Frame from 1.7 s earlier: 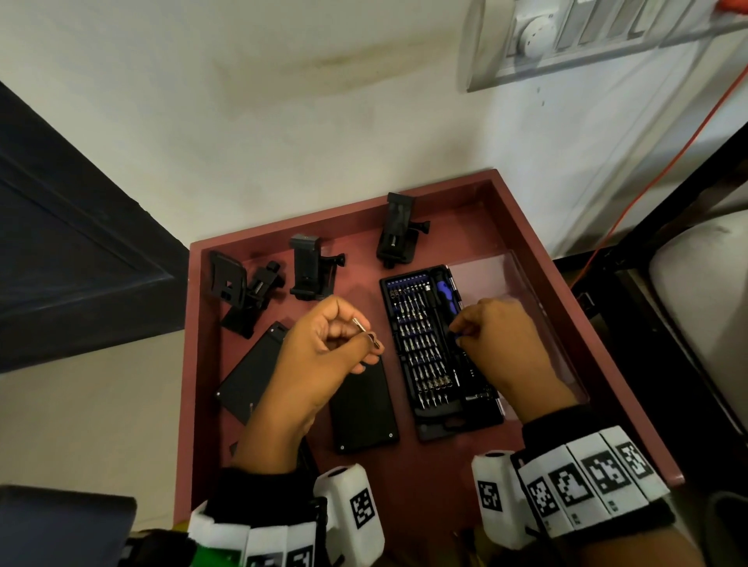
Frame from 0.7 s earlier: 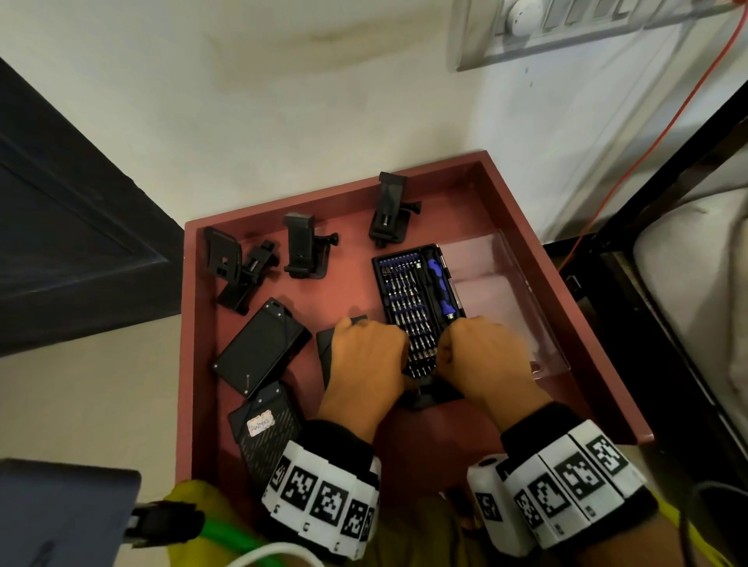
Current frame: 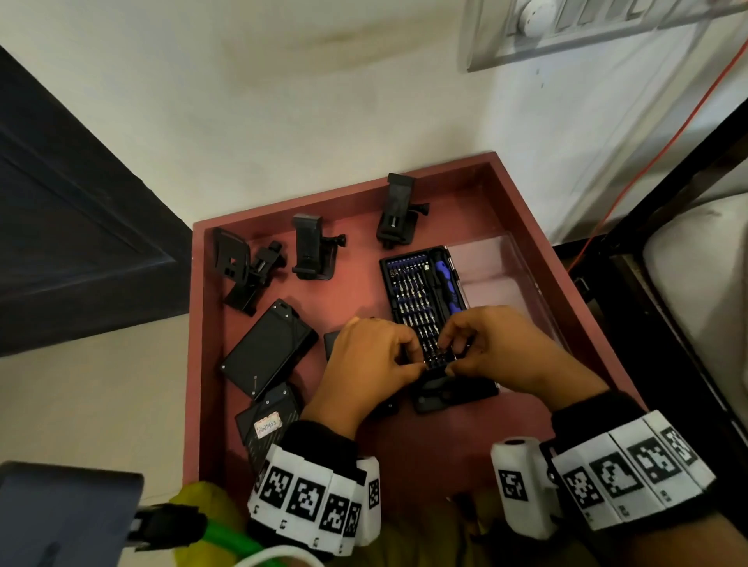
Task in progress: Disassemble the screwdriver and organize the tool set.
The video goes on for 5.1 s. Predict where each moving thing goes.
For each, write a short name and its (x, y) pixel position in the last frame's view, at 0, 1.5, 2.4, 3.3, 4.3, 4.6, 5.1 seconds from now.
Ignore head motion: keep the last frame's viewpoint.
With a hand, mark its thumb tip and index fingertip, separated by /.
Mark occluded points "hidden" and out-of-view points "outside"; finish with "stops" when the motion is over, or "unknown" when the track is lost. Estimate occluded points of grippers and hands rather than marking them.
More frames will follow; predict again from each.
small metal screwdriver bit: hidden (401, 270) (407, 292) (410, 285) (438, 292) hidden hidden
blue bit holder strip: (434, 371) (390, 297) (390, 303) (395, 304) (422, 306) (466, 325) (439, 366)
left hand: (428, 364)/(421, 364) (393, 297)/(374, 263) (374, 308)/(370, 297) (378, 301)/(377, 296) (412, 302)/(408, 293) (438, 365)/(424, 311) (424, 350)/(414, 326)
right hand: (447, 372)/(443, 353) (399, 285)/(381, 285) (411, 281)/(403, 285) (403, 295)/(399, 283) (421, 322)/(414, 294) (466, 340)/(458, 326) (458, 363)/(440, 356)

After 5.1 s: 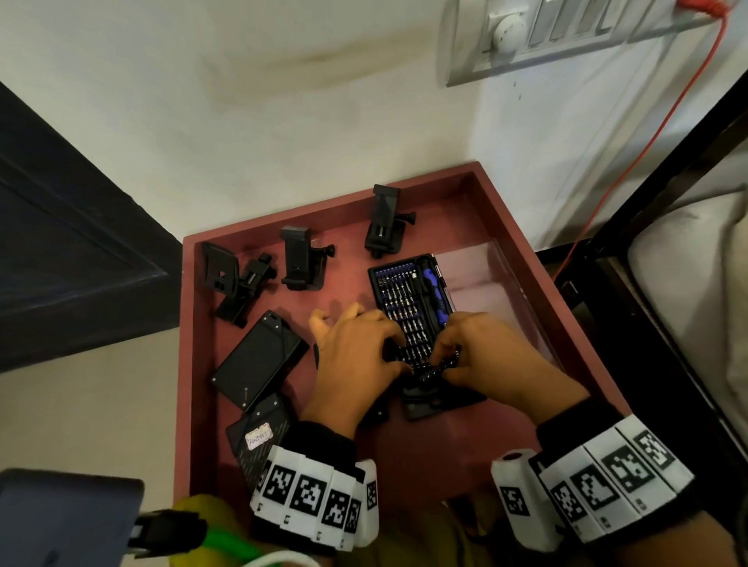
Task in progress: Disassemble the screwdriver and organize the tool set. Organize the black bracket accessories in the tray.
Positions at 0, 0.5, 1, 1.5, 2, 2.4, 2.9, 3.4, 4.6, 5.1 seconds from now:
screwdriver set case with clear lid: (423, 331) (423, 331) (423, 331) (423, 331) (423, 331) (423, 331) (423, 331) (410, 327) (491, 332) (448, 366)
left hand: (412, 357)/(403, 334) (409, 360)/(401, 348) (408, 372)/(400, 349) (419, 379)/(411, 342) (417, 373)/(410, 348) (424, 372)/(412, 351) (375, 340)/(368, 284) (360, 332)/(356, 269) (441, 377)/(467, 329) (355, 311)/(367, 281)
right hand: (446, 370)/(428, 363) (431, 389)/(425, 375) (420, 396)/(422, 364) (433, 392)/(447, 366) (435, 386)/(434, 357) (442, 351)/(447, 331) (506, 344)/(533, 368) (440, 330)/(437, 333) (476, 361)/(477, 311) (408, 247)/(418, 221)

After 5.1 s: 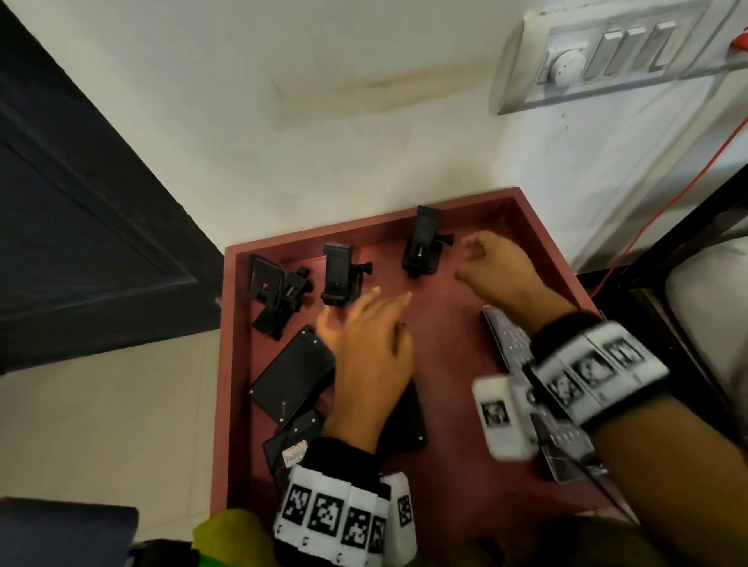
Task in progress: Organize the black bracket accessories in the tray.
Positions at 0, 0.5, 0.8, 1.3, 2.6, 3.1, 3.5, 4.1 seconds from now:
black phone clamp bracket: (424, 242) (418, 266) (419, 287) (415, 287) (424, 264) (430, 262) (428, 256) (428, 256)
black phone clamp bracket: (342, 275) (342, 275) (342, 275) (342, 275) (342, 275) (342, 275) (342, 276) (361, 272)
left hand: (399, 330)/(411, 300) (360, 311)/(363, 282) (404, 306)/(374, 277) (391, 315)/(393, 293) (360, 330)/(349, 286) (354, 325)/(344, 285) (344, 323)/(356, 318) (340, 318)/(338, 309)
right hand: (452, 269)/(461, 243) (427, 256)/(435, 241) (440, 306)/(453, 289) (431, 319)/(446, 302) (432, 267)/(428, 241) (437, 264)/(435, 232) (333, 262)/(339, 237) (373, 299)/(353, 278)

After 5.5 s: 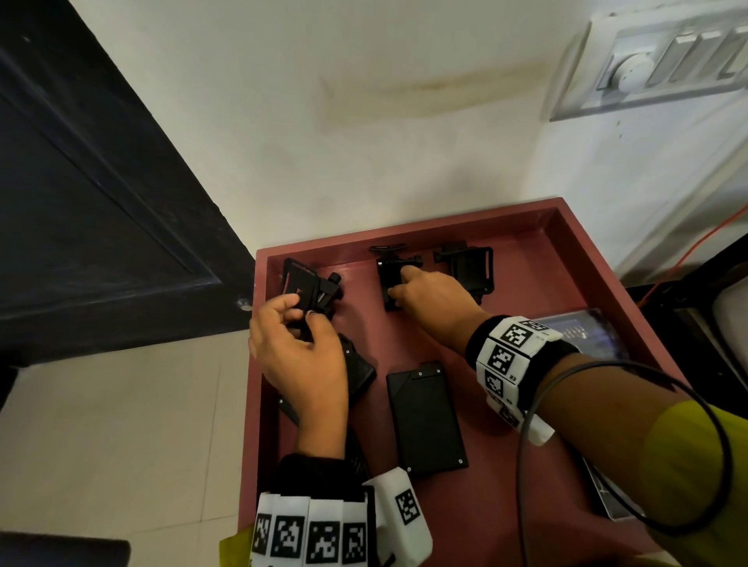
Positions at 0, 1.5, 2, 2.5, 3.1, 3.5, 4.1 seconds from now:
black phone clamp bracket: (395, 276) (382, 264) stops
black bracket with curved plate: (310, 296) (341, 293) (336, 270) (340, 281) (311, 291) (337, 283) (328, 282)
left hand: (310, 312)/(297, 294) (329, 339)/(314, 304) (305, 329)/(288, 296) (324, 327)/(307, 287) (315, 316)/(285, 291) (338, 320)/(321, 292) (322, 309)/(289, 296)
right hand: (400, 298)/(390, 293) (361, 311)/(361, 317) (347, 304)/(348, 302) (349, 241)/(337, 251) (344, 273)/(325, 254) (324, 312)/(329, 312) (367, 293)/(343, 271)

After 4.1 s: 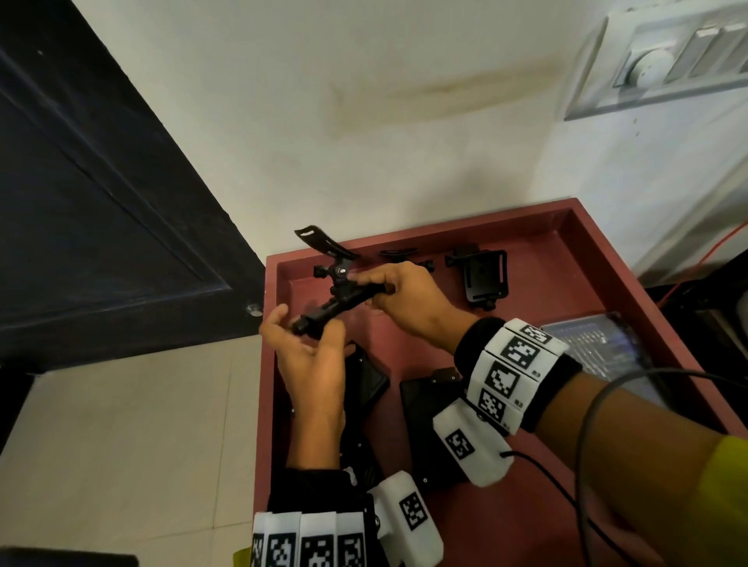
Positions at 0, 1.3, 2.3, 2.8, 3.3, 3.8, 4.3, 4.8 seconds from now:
black phone clamp bracket: (483, 276) (483, 276) (483, 276) (483, 276) (483, 276) (483, 276) (471, 275) (444, 298)
black phone clamp bracket: (403, 260) (403, 260) (403, 260) (403, 260) (393, 277) (374, 283) (380, 278) (380, 278)
black bracket with curved plate: (339, 289) (346, 305) (325, 308) (318, 294) stops
left hand: (333, 317)/(300, 303) (384, 353)/(345, 320) (377, 349)/(320, 314) (362, 357)/(331, 337) (360, 356)/(332, 339) (361, 350)/(323, 330) (358, 346)/(320, 330) (377, 318)/(360, 301)
right hand: (379, 299)/(353, 277) (362, 310)/(364, 310) (334, 312)/(335, 314) (401, 297)/(413, 307) (380, 301)/(414, 298) (363, 301)/(399, 298) (437, 277)/(467, 244) (453, 318)/(435, 269)

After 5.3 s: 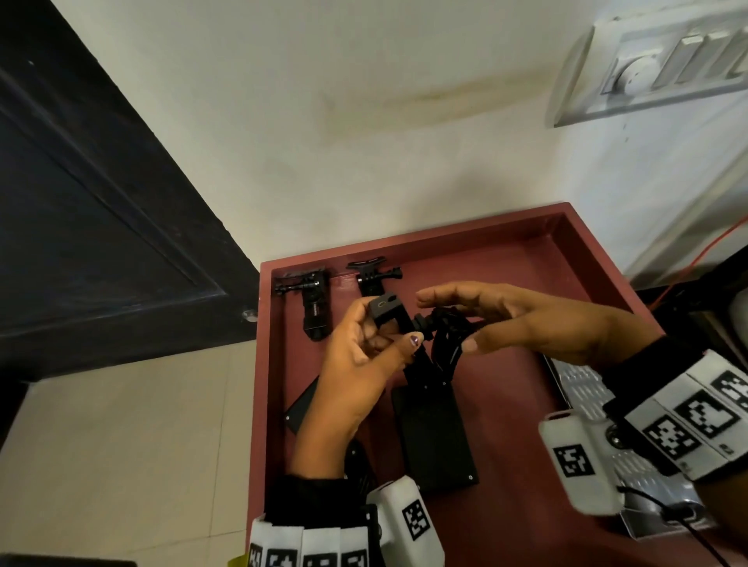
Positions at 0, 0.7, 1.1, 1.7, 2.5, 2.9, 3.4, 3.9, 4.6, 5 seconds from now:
black phone clamp bracket: (427, 339) (439, 314) (431, 318) (442, 298) (433, 281) (433, 283) (435, 299) (443, 322) (425, 311) (441, 305)
left hand: (418, 340)/(408, 308) (418, 333)/(393, 283) (432, 339)/(420, 323) (438, 338)/(424, 305) (380, 337)/(383, 356) (383, 339)/(384, 360) (393, 338)/(384, 324) (407, 324)/(417, 296) (390, 310)/(399, 298) (379, 313)/(381, 299)
right hand: (459, 345)/(420, 297) (457, 320)/(437, 314) (449, 307)/(426, 297) (446, 288)/(441, 268) (434, 266)/(426, 257) (430, 266)/(423, 265) (433, 267)/(413, 273) (429, 314)/(398, 275) (448, 311)/(447, 271) (450, 328)/(476, 314)

